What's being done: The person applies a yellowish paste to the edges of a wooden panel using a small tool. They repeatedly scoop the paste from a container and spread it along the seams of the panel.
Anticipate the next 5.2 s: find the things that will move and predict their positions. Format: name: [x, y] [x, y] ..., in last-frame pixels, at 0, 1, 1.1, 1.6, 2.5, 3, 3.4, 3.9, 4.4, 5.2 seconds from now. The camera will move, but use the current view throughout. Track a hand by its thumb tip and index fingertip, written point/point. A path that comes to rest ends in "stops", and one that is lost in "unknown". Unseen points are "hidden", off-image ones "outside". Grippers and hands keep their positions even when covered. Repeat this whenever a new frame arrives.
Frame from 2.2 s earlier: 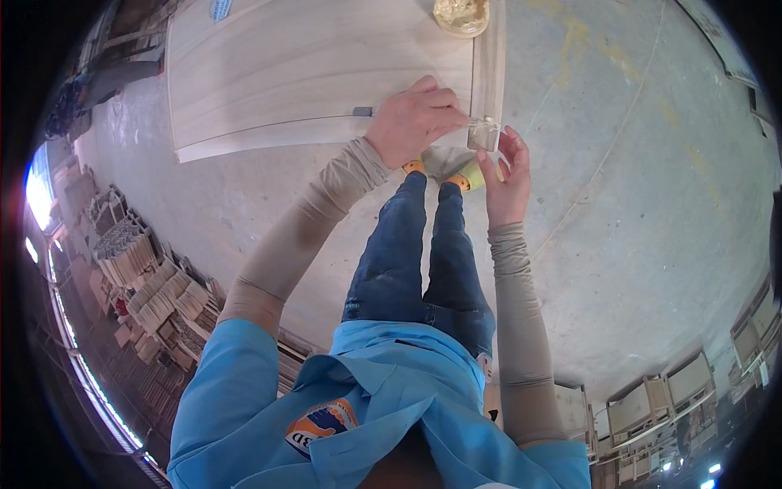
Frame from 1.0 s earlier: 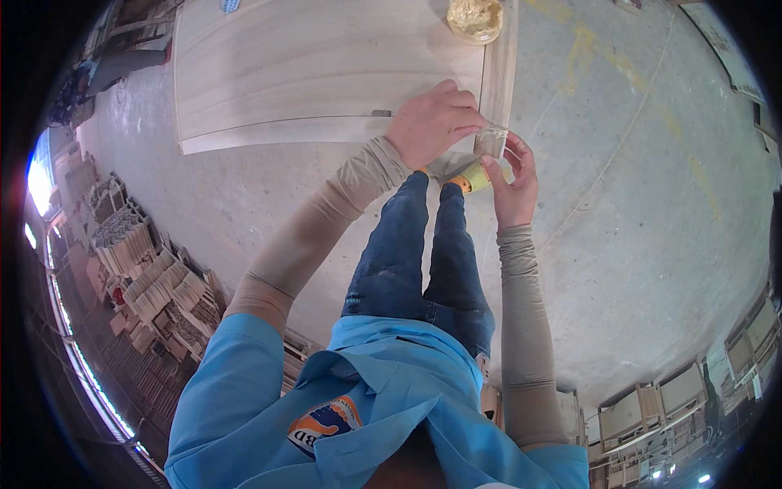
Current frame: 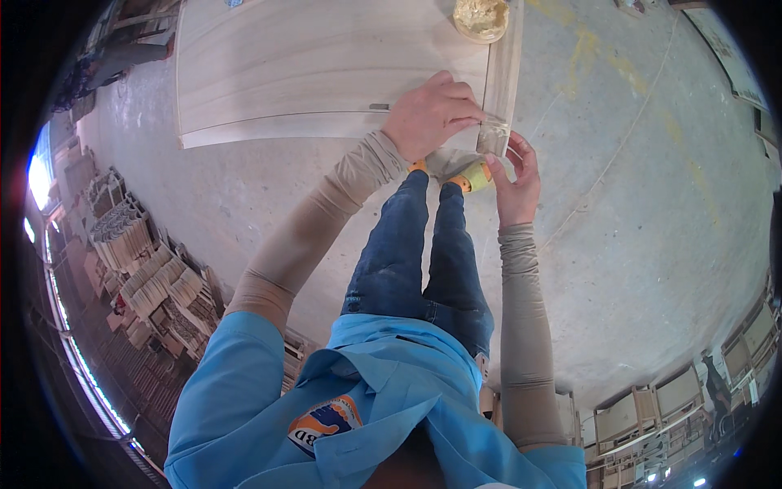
small metal putty spatula: [486, 117] [458, 122] [455, 122] [468, 125] [458, 127] [461, 126] [464, 125] [466, 123] [457, 117] [467, 120]
left hand: [474, 127]/[480, 119] [444, 128]/[454, 121] [441, 127]/[451, 119] [451, 134]/[461, 125] [441, 132]/[450, 126] [443, 133]/[455, 125] [445, 129]/[455, 122] [448, 126]/[456, 119] [437, 123]/[449, 115] [449, 125]/[456, 121]

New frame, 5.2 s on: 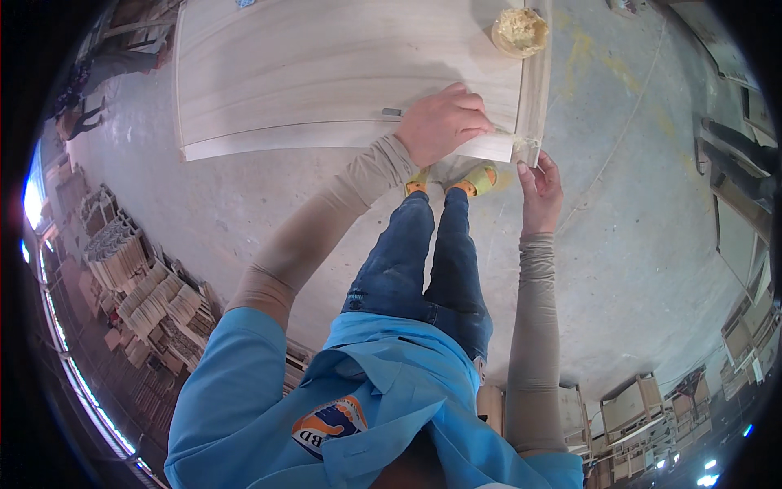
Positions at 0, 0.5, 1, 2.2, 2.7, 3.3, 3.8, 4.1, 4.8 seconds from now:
small metal putty spatula: [497, 131] [453, 113] [486, 124] [474, 129] [460, 125] [496, 128] [498, 131] [484, 128] [460, 120]
left hand: [480, 136]/[487, 131] [434, 121]/[445, 113] [460, 137]/[480, 127] [470, 127]/[470, 121] [450, 126]/[446, 118] [477, 132]/[485, 128] [472, 135]/[477, 132] [458, 129]/[466, 124] [444, 126]/[453, 117]
right hand: [519, 164]/[531, 152] [511, 162]/[527, 148] [510, 161]/[530, 150] [501, 158]/[526, 144] stops

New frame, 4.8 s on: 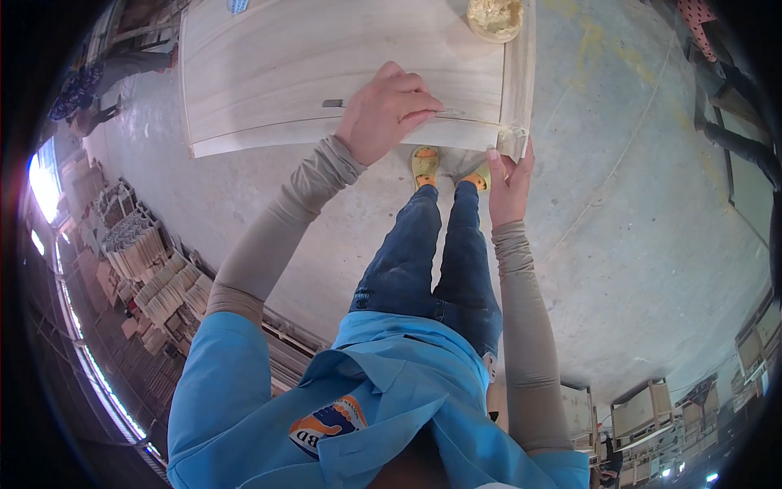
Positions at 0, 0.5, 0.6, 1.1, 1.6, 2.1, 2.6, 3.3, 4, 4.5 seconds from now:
small metal putty spatula: [445, 111] [462, 118] [461, 118] [461, 118] [457, 117] [484, 124] [490, 122] [498, 128] [513, 151] [491, 133]
left hand: [428, 118]/[437, 108] [439, 125]/[452, 116] [435, 126]/[451, 117] [442, 126]/[452, 117] [445, 122]/[452, 115] [466, 130]/[475, 121] [476, 131]/[482, 123] [486, 139]/[490, 132] [495, 156]/[504, 149] [479, 152]/[485, 143]
right hand: [490, 150]/[523, 132] [493, 150]/[526, 132] [492, 150]/[526, 131] [492, 150]/[526, 131] [492, 150]/[526, 131] [489, 150]/[522, 131] [487, 150]/[521, 130] [547, 143]/[557, 113] [549, 68]/[546, 55] [532, 84]/[548, 66]

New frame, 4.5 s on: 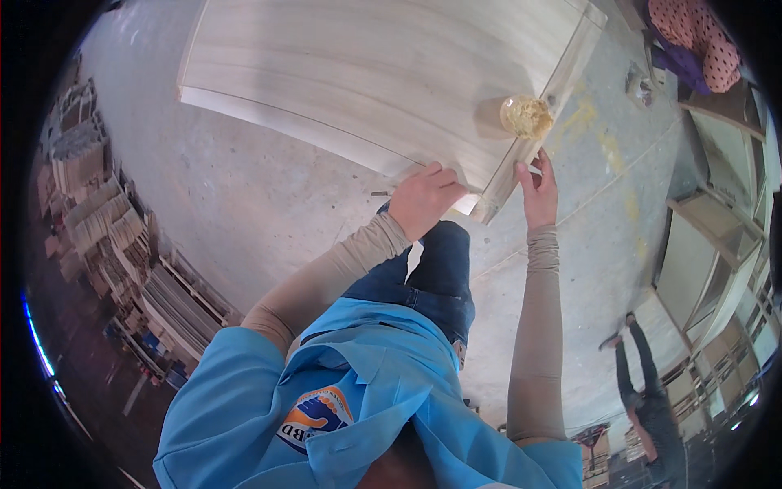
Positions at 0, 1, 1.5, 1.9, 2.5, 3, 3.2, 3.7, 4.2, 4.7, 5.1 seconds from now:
small metal putty spatula: [469, 193] [456, 197] [462, 205] [464, 206] [461, 212] [455, 208] [462, 210] [456, 213] [453, 208] [461, 208] [472, 163]
left hand: [453, 205]/[461, 199] [449, 205]/[452, 199] [456, 222]/[464, 209] [460, 216]/[464, 207] [457, 218]/[460, 211] [453, 223]/[456, 213] [460, 221]/[463, 214] [456, 219]/[459, 211] [459, 211]/[457, 204] [456, 216]/[458, 208] [472, 173]/[474, 161]
right hand: [518, 162]/[537, 148] [548, 115]/[540, 104] stops

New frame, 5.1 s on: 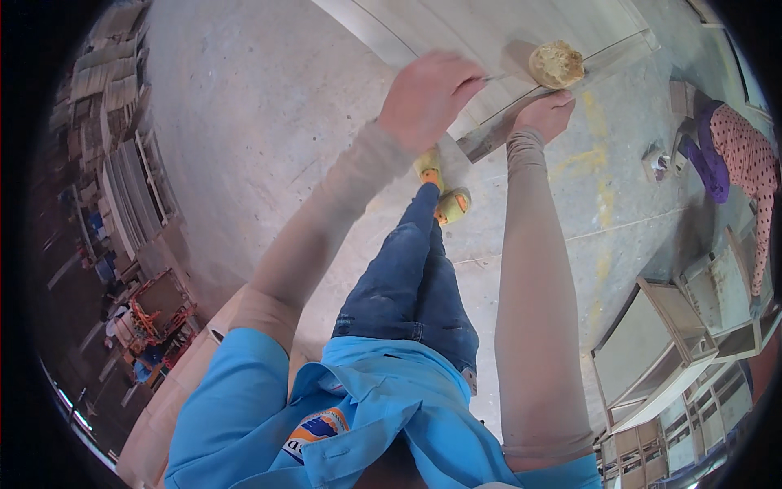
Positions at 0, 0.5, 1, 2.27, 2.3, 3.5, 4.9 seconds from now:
small metal putty spatula: [486, 79] outside [456, 2] [453, 146] [451, 143] [447, 146] [452, 137]
left hand: [482, 89]/[489, 78] [557, 51]/[546, 46] [540, 41]/[531, 36] [442, 155]/[451, 148] [441, 152]/[449, 146] [436, 156]/[443, 149] [444, 149]/[449, 143]

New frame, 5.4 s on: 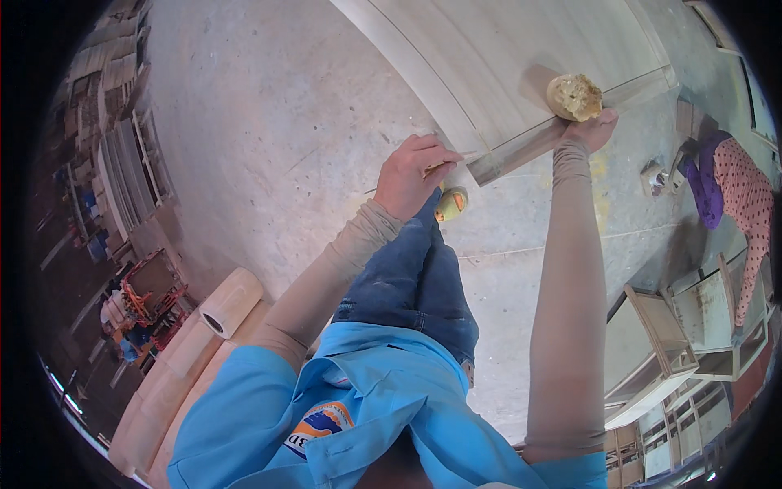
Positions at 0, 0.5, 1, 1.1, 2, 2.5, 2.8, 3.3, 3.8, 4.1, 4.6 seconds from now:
small metal putty spatula: [455, 156] [470, 153] [474, 155] [475, 155] [358, 167] [449, 131] [451, 125] [469, 138] [462, 112] [461, 112] [458, 83]
left hand: [449, 168]/[456, 160] [460, 165]/[466, 157] [458, 166]/[466, 160] [455, 168]/[464, 162] [434, 169]/[445, 164] [438, 139]/[445, 131] [438, 130]/[447, 123] [454, 133]/[462, 129] [443, 104]/[455, 103] [438, 100]/[456, 104] [434, 78]/[453, 79]

